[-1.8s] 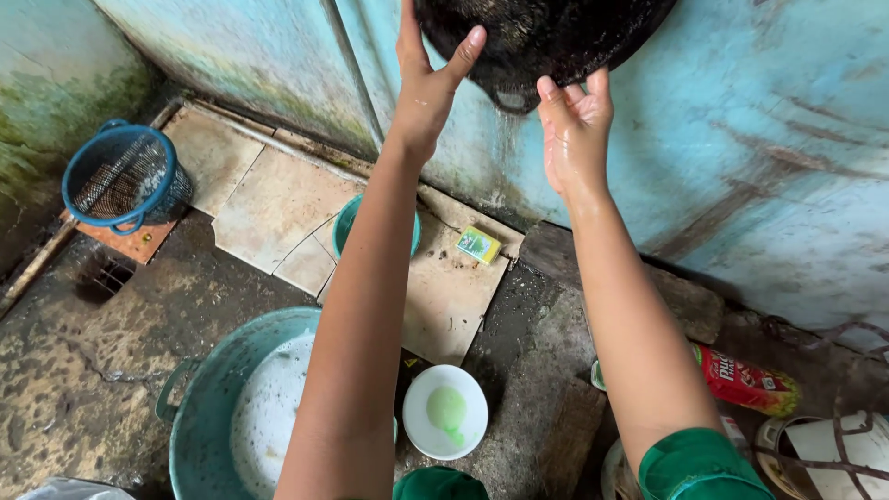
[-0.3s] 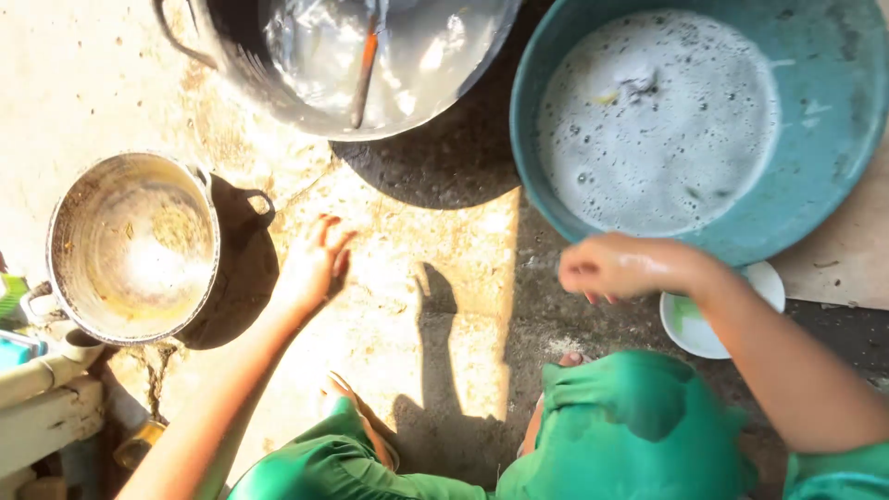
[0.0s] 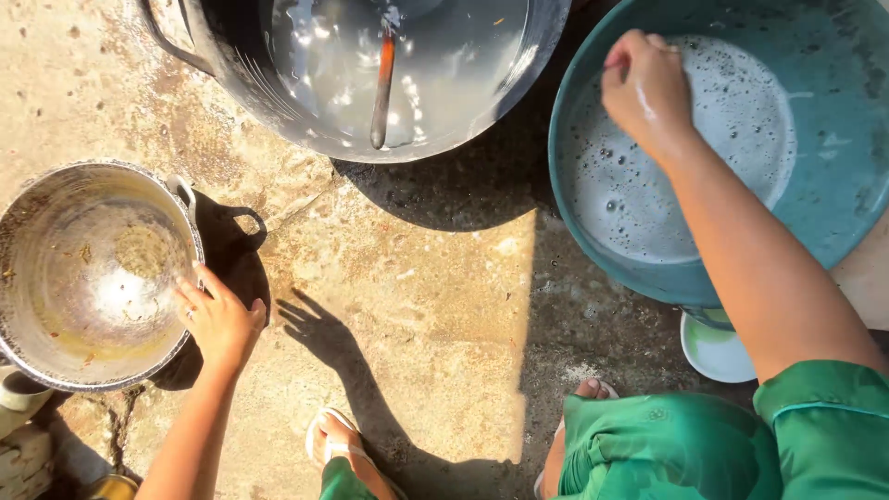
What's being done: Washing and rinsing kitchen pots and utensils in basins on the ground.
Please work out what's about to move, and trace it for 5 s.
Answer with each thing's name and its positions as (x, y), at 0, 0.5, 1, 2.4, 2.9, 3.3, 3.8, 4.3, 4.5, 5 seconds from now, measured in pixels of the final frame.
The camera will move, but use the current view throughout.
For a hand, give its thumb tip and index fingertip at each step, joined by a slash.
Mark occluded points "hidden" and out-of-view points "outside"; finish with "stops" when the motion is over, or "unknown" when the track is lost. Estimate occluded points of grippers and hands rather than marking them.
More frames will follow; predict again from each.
greasy two-handled aluminium wok: (97, 274) (71, 285) (239, 276) (449, 276) (441, 281) (447, 276) (446, 285) (445, 280) (442, 280) (448, 275)
yellow sponge with steel scourer: (657, 130) (642, 153) (630, 171) (752, 341) (700, 335) (599, 289) (448, 221) (383, 224) (407, 330) (418, 358)
left hand: (259, 302)/(194, 265) (221, 296)/(210, 287) (326, 345)/(318, 335) (591, 341)/(610, 319) (455, 257)/(474, 228) (371, 219)/(357, 189) (367, 224)/(379, 207) (363, 233)/(379, 227) (372, 240)/(379, 215) (370, 268)/(386, 220)
right hand: (611, 82)/(615, 73) (631, 168)/(640, 147) (641, 155)/(628, 152) (789, 349)/(788, 337) (693, 315)/(714, 292) unknown

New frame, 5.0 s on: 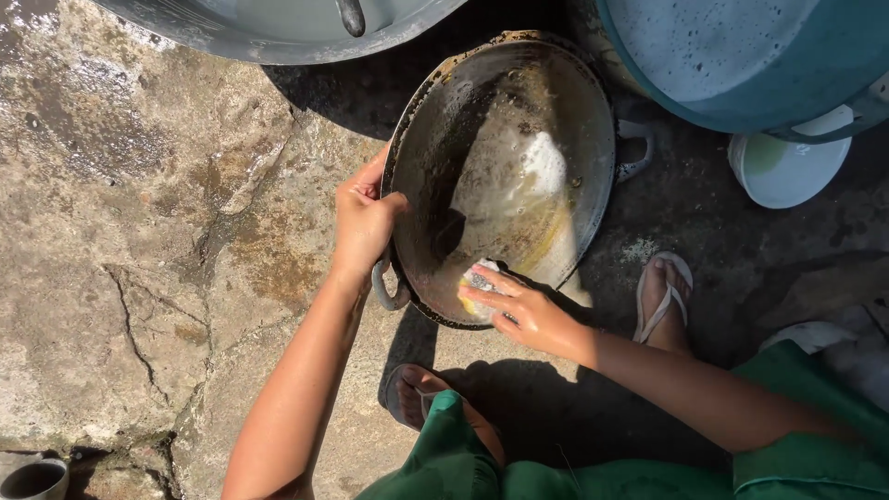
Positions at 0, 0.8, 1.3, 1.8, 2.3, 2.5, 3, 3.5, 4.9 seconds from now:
greasy two-handled aluminium wok: (500, 181) (503, 190) (500, 206) (496, 206) (496, 208) (507, 209) (504, 201) (484, 193) (499, 188)
yellow sponge with steel scourer: (481, 289) (592, 132) (523, 75) (432, 64) (544, 130) (480, 208) (538, 249) (769, 188) (437, 202)
left hand: (402, 203)/(402, 138) (413, 217)/(404, 152) (405, 232)/(401, 175) (400, 236)/(397, 190) (403, 240)/(390, 179) (425, 233)/(403, 164) (418, 228)/(404, 162) (393, 224)/(374, 160) (419, 216)/(401, 178)
right hand: (494, 316)/(463, 289) (586, 187)/(556, 156) (508, 96)/(531, 57) (406, 125)/(402, 94) (538, 168)/(519, 120) (479, 241)/(467, 186) (536, 273)/(531, 232) (784, 151)/(804, 145) (444, 220)/(425, 190)

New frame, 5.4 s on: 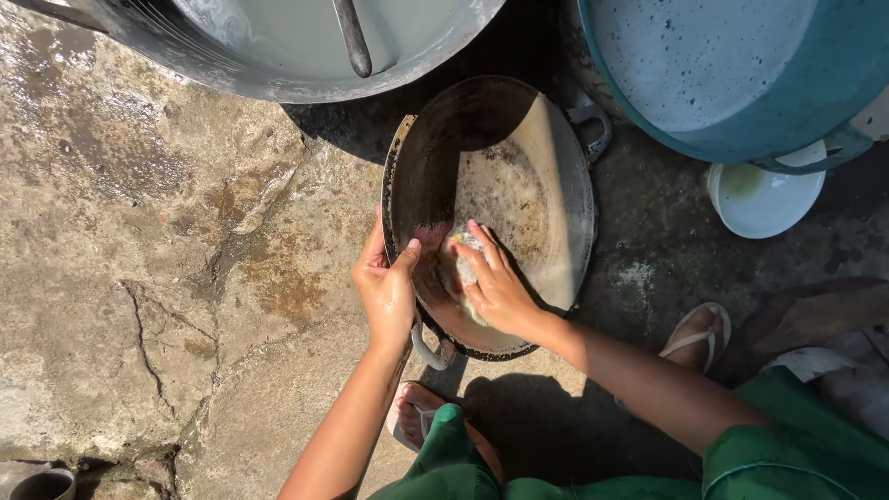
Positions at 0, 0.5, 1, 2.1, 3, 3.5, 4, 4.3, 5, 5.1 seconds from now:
greasy two-handled aluminium wok: (490, 217) (480, 221) (480, 210) (485, 232) (543, 248) (670, 274) hidden outside outside outside
yellow sponge with steel scourer: (465, 257) (561, 176) (421, 299) (571, 158) (531, 314) outside outside outside (767, 77) (776, 110)
left hand: (415, 246)/(388, 202) (403, 263)/(383, 207) (392, 225)/(377, 197) (407, 239)/(390, 207) (468, 256)/(452, 205) (603, 257)/(516, 291) unknown
right hand: (467, 282)/(452, 241) (557, 207)/(546, 164) (423, 312)/(412, 262) (556, 195)/(552, 150) (542, 370)/(517, 308) outside outside outside outside outside

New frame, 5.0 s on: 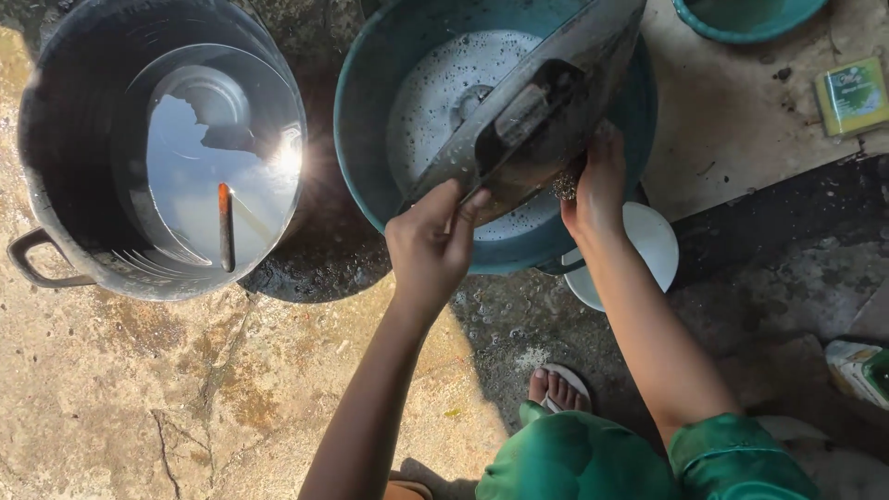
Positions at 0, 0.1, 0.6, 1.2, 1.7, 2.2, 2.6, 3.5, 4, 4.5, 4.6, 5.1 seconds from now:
greasy two-handled aluminium wok: (535, 118) (528, 134) (524, 148) (519, 147) (523, 153) (538, 160) (495, 156) (441, 89) (423, 83) (183, 92) (101, 86) (102, 131)
yellow sponge with steel scourer: (569, 178) (578, 204) (731, 145) (731, 145) (731, 145) (731, 145) (731, 145) (731, 145) (731, 145) (731, 145) (731, 145) hidden
small white soap bowl: (625, 254) (625, 254) (625, 254) (741, 164) (749, 139) stops
metal ladle with orange and black handle: (224, 189) (224, 189) (224, 189) (224, 189) (224, 189) (224, 189) (224, 189) (224, 189) (224, 189) (224, 189) (224, 189) (206, 172)
left hand: (484, 191)/(464, 214) (513, 217)/(491, 232) (541, 247)/(534, 241) (542, 255)/(535, 214) (501, 204)/(488, 180) (428, 145)/(412, 133) (393, 139)/(380, 128) (393, 167)/(380, 147) (418, 86)/(412, 40) outside/(36, 95) (152, 159)/(145, 159) (235, 191)/(231, 195)
right hand: (597, 129)/(596, 105) (601, 163)/(599, 141) (661, 260)/(711, 238) (754, 213)/(758, 209) (548, 209)/(541, 170) (532, 175)/(518, 152) (497, 262)/(490, 226) (513, 173)/(513, 155) (474, 219)/(468, 207) (268, 124)/(258, 108) (177, 110)/(170, 90) (161, 177)/(162, 168)

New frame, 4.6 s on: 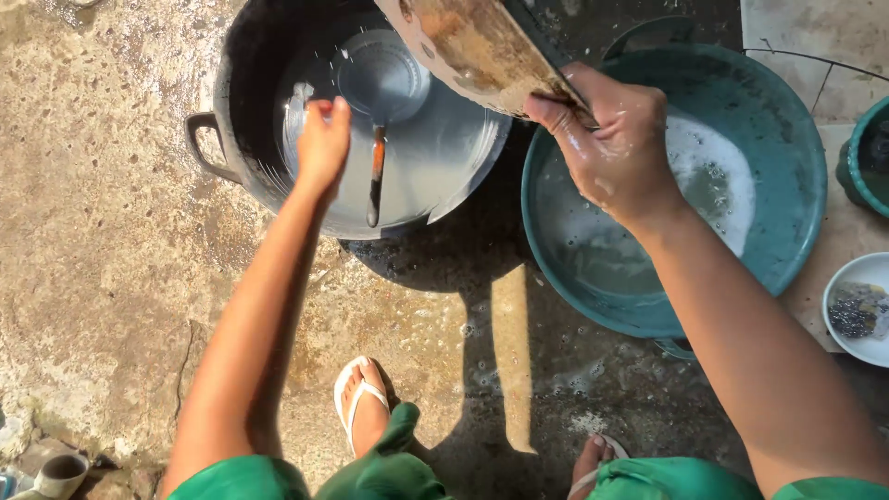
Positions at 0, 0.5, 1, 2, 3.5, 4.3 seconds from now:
greasy two-handled aluminium wok: (479, 53) (346, 69) (359, 108) (452, 118) (382, 115) (372, 69)
metal ladle with orange and black handle: (379, 139) (348, 130) (264, 142) (321, 176) (312, 214) (399, 177)
left hand: (351, 107)/(336, 102) (367, 158)/(361, 160) (268, 168)/(264, 147) (369, 219)/(410, 170) (347, 240)/(288, 201) (400, 196)/(408, 177)
right hand: (532, 101)/(532, 81) (377, 131)/(378, 123) (377, 213)/(340, 165) (471, 229)/(437, 200) (416, 205)/(394, 181) (429, 107)/(437, 95)

